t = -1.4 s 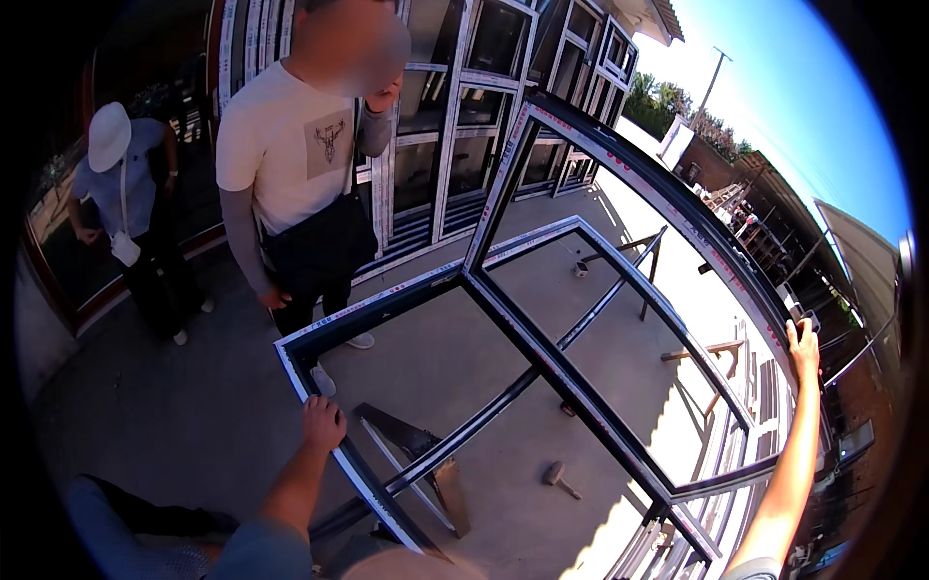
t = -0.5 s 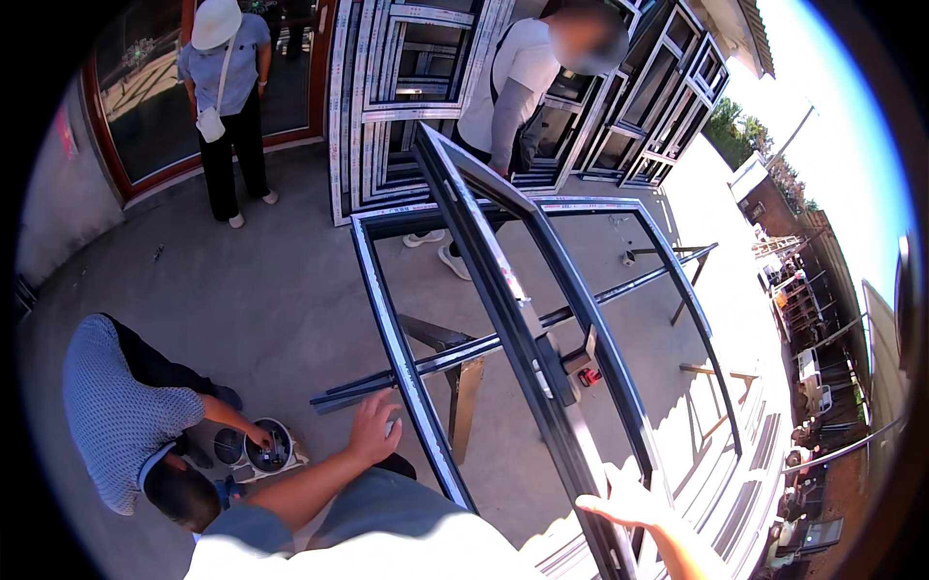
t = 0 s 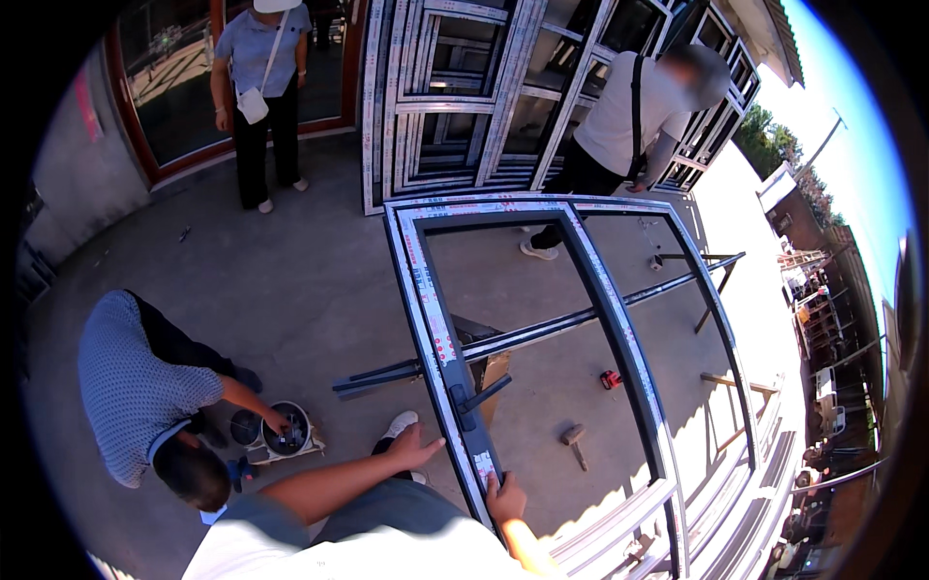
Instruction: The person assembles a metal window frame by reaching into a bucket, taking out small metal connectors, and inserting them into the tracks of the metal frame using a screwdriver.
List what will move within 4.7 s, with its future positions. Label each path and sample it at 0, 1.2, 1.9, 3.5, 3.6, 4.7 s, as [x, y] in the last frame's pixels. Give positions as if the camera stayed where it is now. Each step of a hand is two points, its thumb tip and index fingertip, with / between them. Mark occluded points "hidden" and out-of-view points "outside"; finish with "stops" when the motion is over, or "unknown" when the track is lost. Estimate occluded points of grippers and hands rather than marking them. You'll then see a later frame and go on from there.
hinged dark metal window sash: [540, 362] [534, 366] [535, 367] [535, 369] [535, 371] [717, 301]
left hand: [442, 443]/[425, 426] [461, 440]/[463, 430] [461, 436]/[462, 424] [332, 448]/[327, 434] [333, 444]/[329, 430] [293, 443]/[293, 439]
right hand: [492, 475]/[501, 480] [490, 480]/[492, 485] [482, 479]/[501, 479] [466, 469]/[506, 454] [471, 474]/[509, 455] [828, 300]/[826, 321]

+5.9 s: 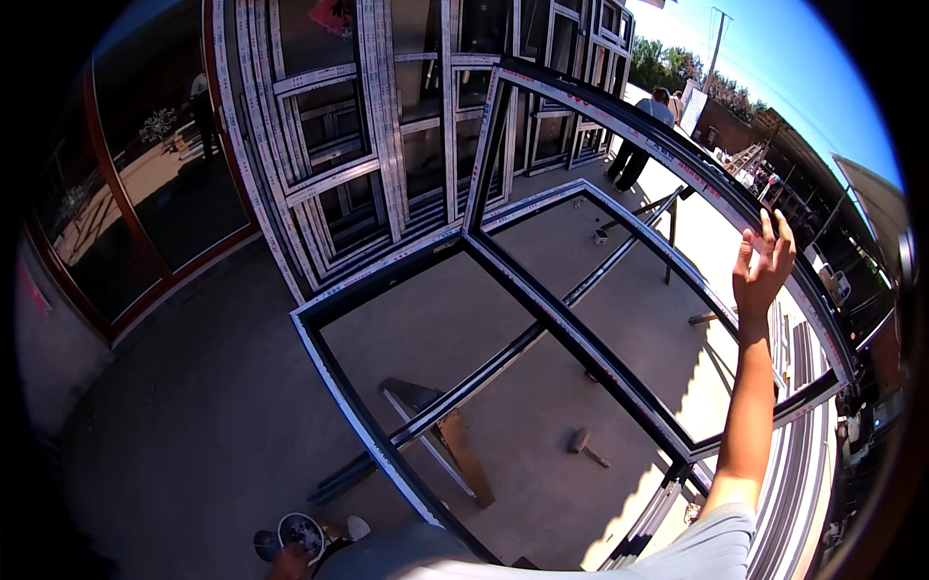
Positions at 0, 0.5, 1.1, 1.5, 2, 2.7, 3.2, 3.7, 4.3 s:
hinged dark metal window sash: [660, 254] [619, 264] [619, 264] [619, 264] [619, 264] [619, 264] [619, 264] [619, 264] hidden
yellow and black screwdriver: hidden hidden hidden hidden hidden hidden [325, 555] [358, 552] [370, 562]
left hand: [318, 553]/[311, 548] [327, 577]/[319, 572] outside [318, 564]/[315, 561] [338, 546]/[335, 544] [333, 542]/[332, 543] [323, 553]/[329, 556] [323, 544]/[321, 545] [320, 545]/[314, 542]
right hand: [751, 234]/[764, 214] [439, 445]/[437, 417] [398, 475]/[404, 436] [409, 468]/[414, 432] [414, 466]/[420, 431] [404, 464]/[415, 429] [315, 534]/[307, 507] [360, 558]/[355, 548] [375, 567]/[369, 559]

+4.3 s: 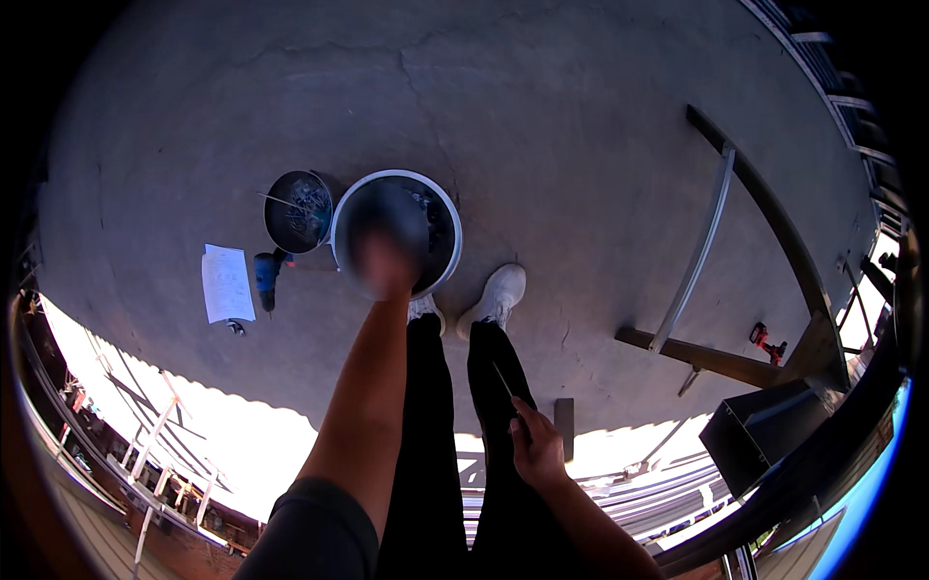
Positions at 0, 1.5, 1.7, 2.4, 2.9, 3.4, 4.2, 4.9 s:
yellow and black screwdriver: [514, 403] [506, 404] [504, 402] [504, 400] [503, 396] [513, 397] [563, 537] outside
small metal connectors: hidden [403, 242] [392, 245] [403, 241] [382, 232] [402, 233] [433, 398] outside
left hand: [397, 241]/[389, 229] [409, 249]/[405, 245] [403, 243]/[404, 238] [414, 242]/[412, 240] [396, 231]/[383, 226] [409, 234]/[397, 231] [393, 436]/[383, 448] outside
right hand: [516, 422]/[517, 397] [506, 418]/[507, 396] [504, 417]/[506, 395] [501, 415]/[504, 393] [503, 414]/[505, 392] [509, 414]/[512, 391] [499, 533]/[502, 512] outside

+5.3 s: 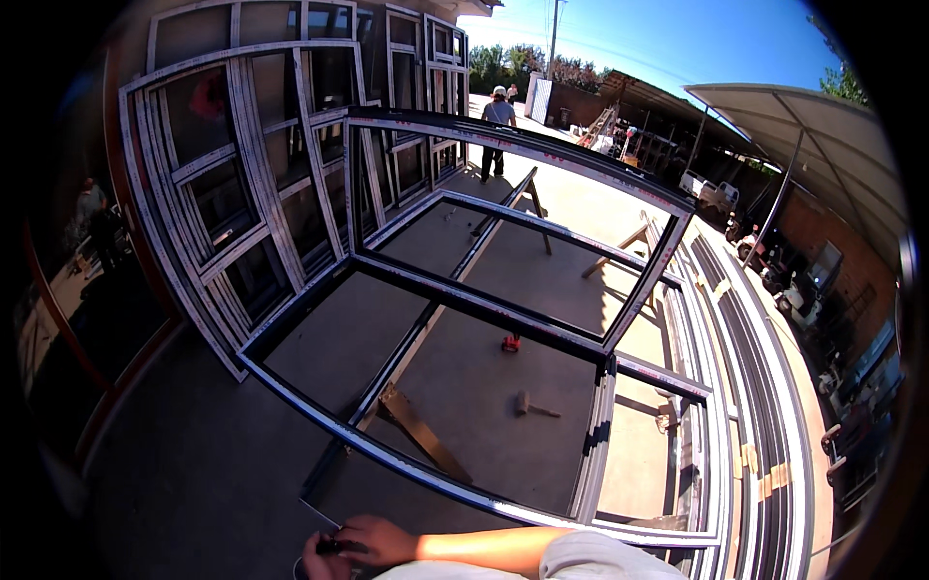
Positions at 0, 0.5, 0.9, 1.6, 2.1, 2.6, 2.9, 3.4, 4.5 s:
yellow and black screwdriver: [334, 531] [360, 506] [365, 483] [404, 468] [471, 450] [496, 435] [495, 434] [487, 447] [481, 455]
small metal connectors: [325, 550] [361, 525] [353, 512] [367, 486] [434, 458] [460, 455] [439, 460] [440, 478] [450, 480]
left hand: [316, 533]/[327, 533] [350, 519]/[359, 502] [340, 504]/[353, 486] [358, 472]/[373, 468] [450, 453]/[449, 462] [457, 448]/[458, 458] [436, 455]/[437, 462] [438, 476]/[440, 476] [452, 469]/[448, 485]
right hand: [347, 554]/[337, 538] [383, 532]/[369, 519] [370, 512]/[364, 497] [390, 477]/[391, 472] [459, 449]/[456, 455] [489, 434]/[486, 433] [497, 426]/[492, 434] [485, 442]/[483, 449] [489, 447]/[479, 430]

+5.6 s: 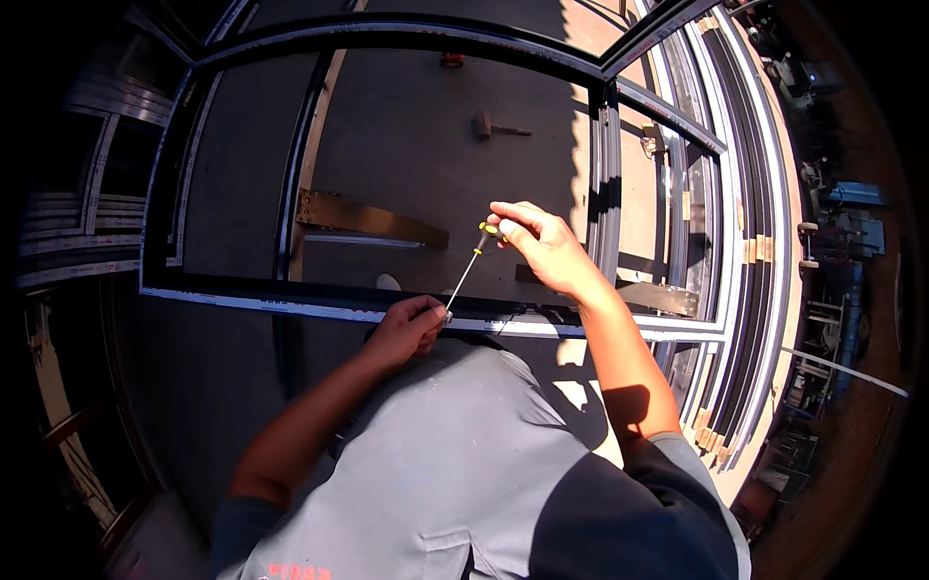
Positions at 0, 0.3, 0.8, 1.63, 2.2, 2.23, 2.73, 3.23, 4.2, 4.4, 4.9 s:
yellow and black screwdriver: [478, 254] [518, 250] [561, 273] [551, 279] [542, 283] [541, 283] [542, 277] [538, 288] [541, 304] [548, 300] [555, 310]
small metal connectors: [444, 318] [481, 308] [524, 308] [520, 308] [519, 313] [520, 313] [520, 311] [518, 311] hidden hidden hidden
left hand: [444, 307]/[442, 321] [482, 302]/[478, 315] [531, 310]/[526, 314] [524, 313]/[518, 314] [521, 313]/[517, 311] [521, 314]/[517, 311] [521, 311]/[516, 310] [520, 309]/[517, 309] [515, 315]/[509, 310] [521, 315]/[516, 313] [521, 317]/[518, 316]
right hand: [504, 224]/[493, 210] [544, 239]/[529, 216] [577, 271]/[555, 244] [552, 275]/[541, 255] [546, 284]/[534, 264] [546, 285]/[534, 266] [547, 278]/[534, 259] [545, 289]/[531, 269] [553, 316]/[539, 293] [559, 319]/[543, 295] [554, 319]/[570, 314]

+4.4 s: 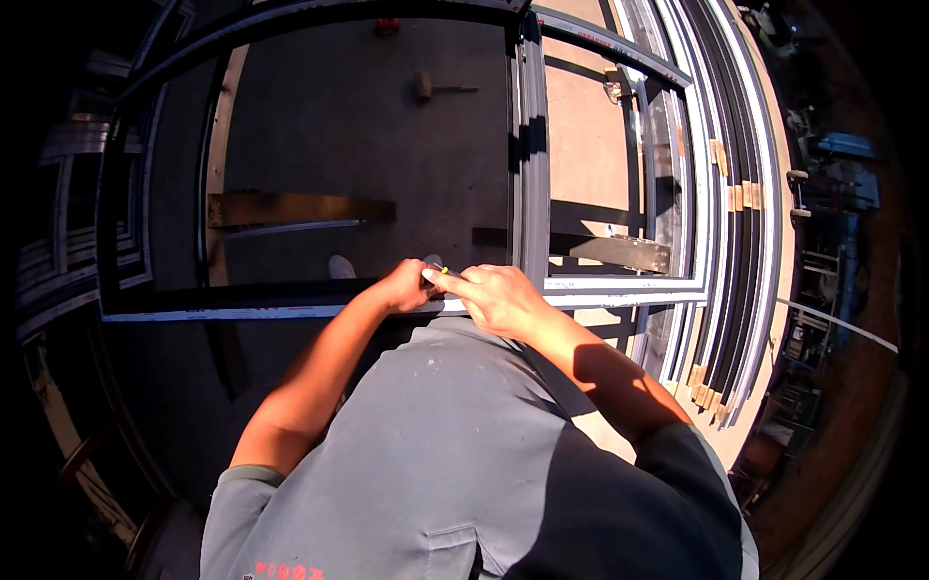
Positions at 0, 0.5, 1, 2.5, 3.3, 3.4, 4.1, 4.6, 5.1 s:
yellow and black screwdriver: [446, 274] [459, 285] [452, 293] [461, 283] [455, 282] [454, 284] [455, 278] [461, 292] [445, 285]
right hand: [465, 294]/[435, 270] [457, 296]/[481, 286] [455, 296]/[441, 275] [463, 289]/[466, 269] [462, 289]/[477, 270] [458, 288]/[474, 269] [464, 282]/[461, 271] [476, 296]/[450, 288] [457, 292]/[439, 270]

